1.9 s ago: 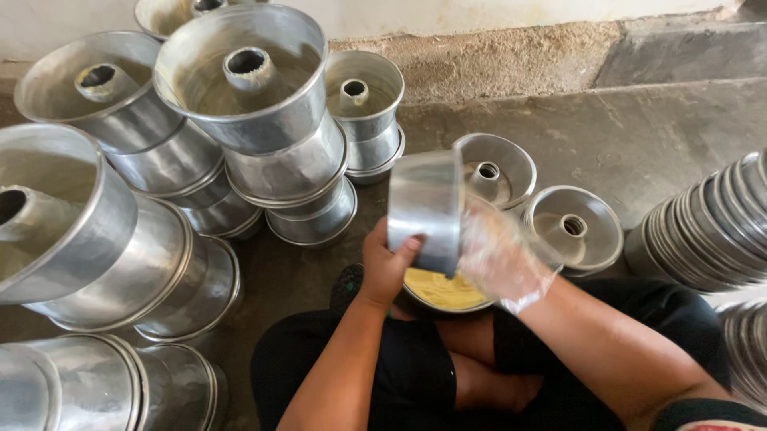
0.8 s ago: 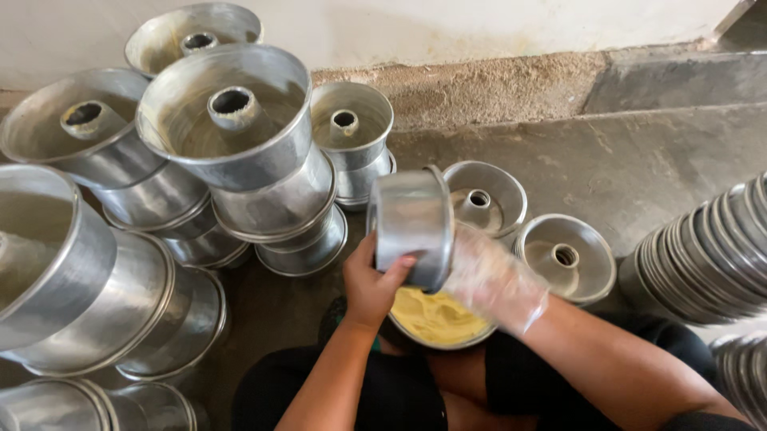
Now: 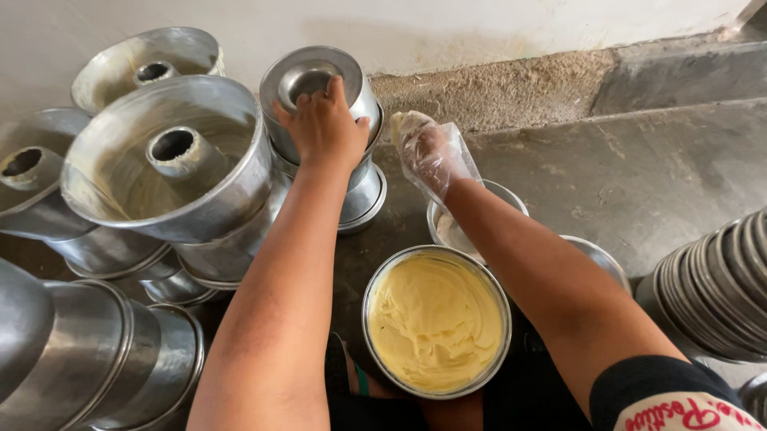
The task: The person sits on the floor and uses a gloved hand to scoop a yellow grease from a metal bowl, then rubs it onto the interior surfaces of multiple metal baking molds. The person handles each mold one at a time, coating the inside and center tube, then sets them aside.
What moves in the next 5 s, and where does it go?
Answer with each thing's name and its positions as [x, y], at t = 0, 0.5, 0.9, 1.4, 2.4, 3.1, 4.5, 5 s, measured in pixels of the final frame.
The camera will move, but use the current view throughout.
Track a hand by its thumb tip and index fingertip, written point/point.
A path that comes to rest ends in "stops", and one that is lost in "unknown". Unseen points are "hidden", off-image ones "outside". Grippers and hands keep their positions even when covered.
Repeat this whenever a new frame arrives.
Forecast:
aluminum tube cake mold: [319, 105] [323, 115] [318, 124] stops
aluminum tube cake mold: hidden hidden hidden hidden [404, 267] [393, 262] [395, 284] [384, 279]
aluminum tube cake mold: [472, 220] [472, 220] [472, 220] [490, 205] [508, 218] [482, 215] [477, 244] [477, 244]
left hand: [363, 121]/[334, 80] [366, 128]/[338, 87] [433, 213]/[424, 189] [402, 283]/[398, 270] [337, 273]/[364, 256] [316, 268]/[355, 244] [326, 286]/[360, 263] [363, 305]/[363, 275]
right hand: [408, 134]/[404, 134] [429, 137]/[416, 135] [464, 181]/[459, 182] [490, 208]/[489, 203] [545, 219]/[534, 209] [490, 206]/[490, 200] [415, 330]/[403, 310] [410, 344]/[398, 314]

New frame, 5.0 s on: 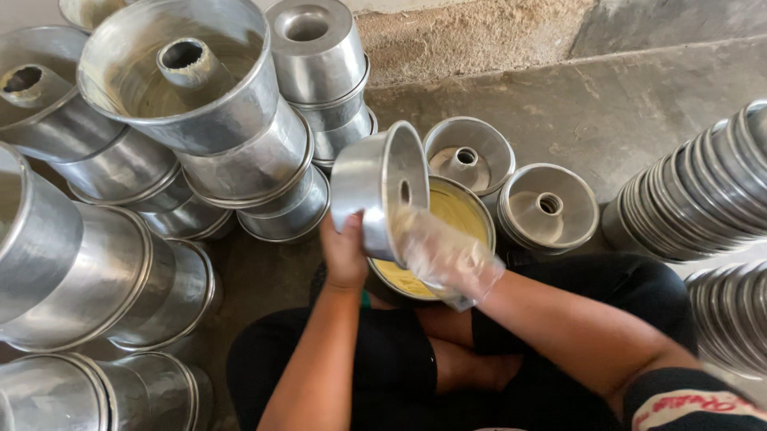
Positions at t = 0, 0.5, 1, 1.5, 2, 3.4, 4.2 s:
aluminum tube cake mold: [381, 194] [395, 213] [409, 218] [441, 221] [462, 230] [416, 223] [430, 235]
left hand: [363, 215]/[360, 194] [348, 201]/[378, 196] [369, 209]/[391, 206] [416, 244]/[423, 221] [465, 289]/[452, 247] [386, 214]/[399, 207] [362, 208]/[393, 206]
right hand: [405, 248]/[393, 227] [411, 227]/[390, 216] [419, 233]/[406, 215] [448, 198]/[427, 195] [465, 199]/[440, 196] [429, 214]/[417, 194] [426, 212]/[407, 202]

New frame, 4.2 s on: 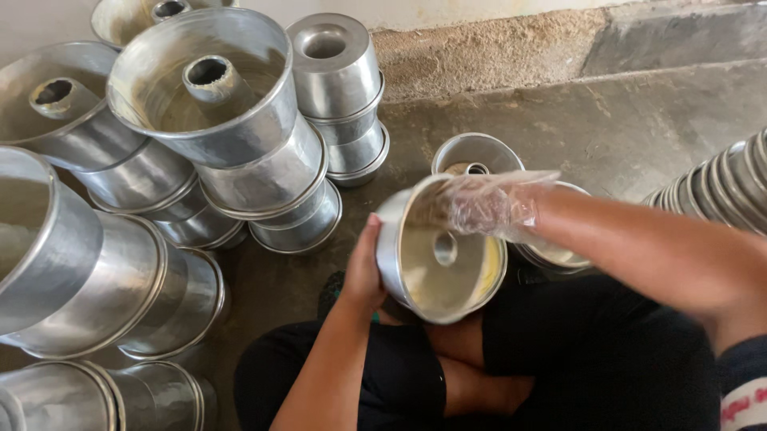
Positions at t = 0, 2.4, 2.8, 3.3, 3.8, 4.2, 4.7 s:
aluminum tube cake mold: [439, 248] hidden [313, 18] [317, 24] stops
aluminum tube cake mold: [478, 165] [478, 165] [478, 165] [478, 165] [485, 168] [510, 147] [428, 207]
left hand: [373, 220]/[403, 219] [364, 182]/[370, 165] [372, 186]/[377, 173] [379, 191]/[385, 180] [387, 199]/[393, 191] [391, 201]/[397, 194] [380, 205]/[399, 202]

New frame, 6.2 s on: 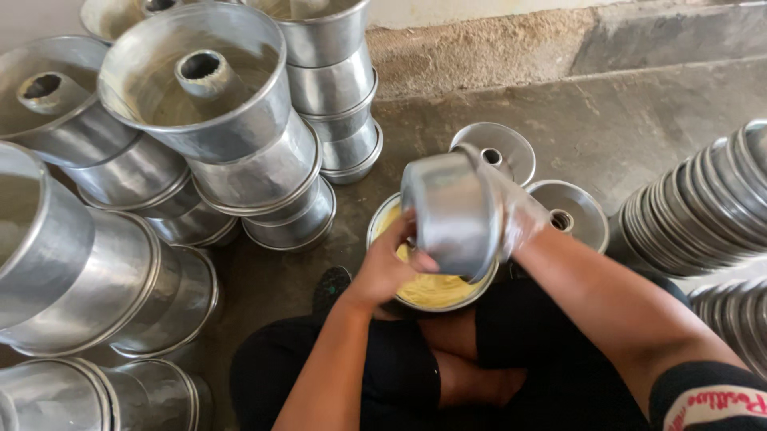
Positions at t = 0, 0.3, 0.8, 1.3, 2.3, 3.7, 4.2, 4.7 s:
aluminum tube cake mold: [452, 215] [413, 232] [412, 220] [409, 215] [417, 230] [376, 199] [396, 210] [392, 209]
left hand: [419, 247]/[424, 216] [395, 221]/[408, 217] [374, 213]/[399, 210] [379, 218]/[394, 206] [349, 209]/[383, 199] [308, 207]/[343, 181] [320, 211]/[358, 188] [349, 230]/[367, 211]
right hand: [450, 175]/[428, 170] [415, 225]/[399, 219] [415, 202]/[399, 193] [424, 167]/[401, 161] [477, 188]/[426, 174] [499, 204]/[483, 188] [432, 242]/[412, 221] [410, 252]/[395, 229]

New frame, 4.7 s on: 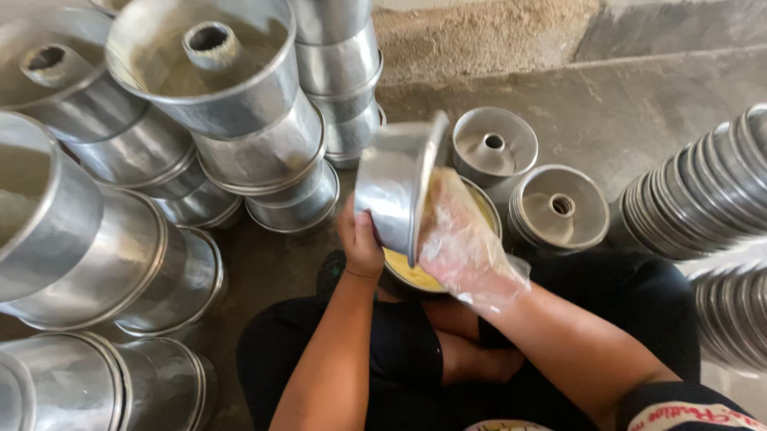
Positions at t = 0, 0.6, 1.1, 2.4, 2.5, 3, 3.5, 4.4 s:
aluminum tube cake mold: [400, 188] [432, 217] [418, 188] [411, 189] [420, 199] [431, 202] [428, 190] [432, 95]
left hand: [356, 210]/[374, 194] [365, 183]/[396, 186] [411, 218]/[396, 190] [359, 189]/[366, 172] [349, 186]/[373, 175] [372, 194]/[387, 189] [400, 197]/[392, 174] [388, 171]/[393, 157]
right hand: [416, 232]/[402, 211] [440, 181]/[422, 175] [460, 203]/[430, 199] [439, 200]/[423, 185] [449, 172]/[432, 157] [428, 225]/[417, 203] [462, 179]/[446, 167] [438, 128]/[436, 122]

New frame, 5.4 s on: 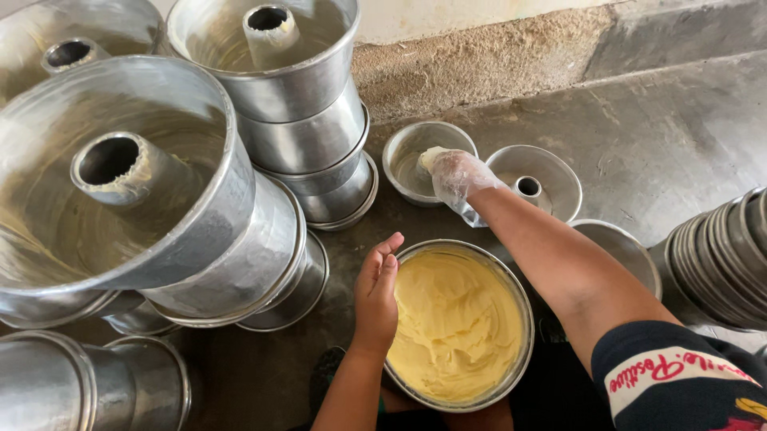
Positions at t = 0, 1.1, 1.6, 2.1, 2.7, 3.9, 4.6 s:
aluminum tube cake mold: [429, 162] [422, 168] [418, 169] [423, 177] stops
aluminum tube cake mold: [531, 187] [531, 187] [531, 187] [531, 187] [529, 191] [465, 363] [367, 267]
left hand: [391, 258]/[400, 239] [389, 258]/[400, 242] [389, 257]/[400, 242] [387, 256]/[400, 241] [392, 260]/[404, 247] [464, 376]/[429, 316] [296, 296]/[320, 260]
right hand: [441, 172]/[430, 169] [440, 167]/[437, 168] [442, 179]/[437, 172] [450, 170]/[449, 162] [532, 207]/[533, 196] [452, 270]/[411, 267] [469, 299]/[447, 296]

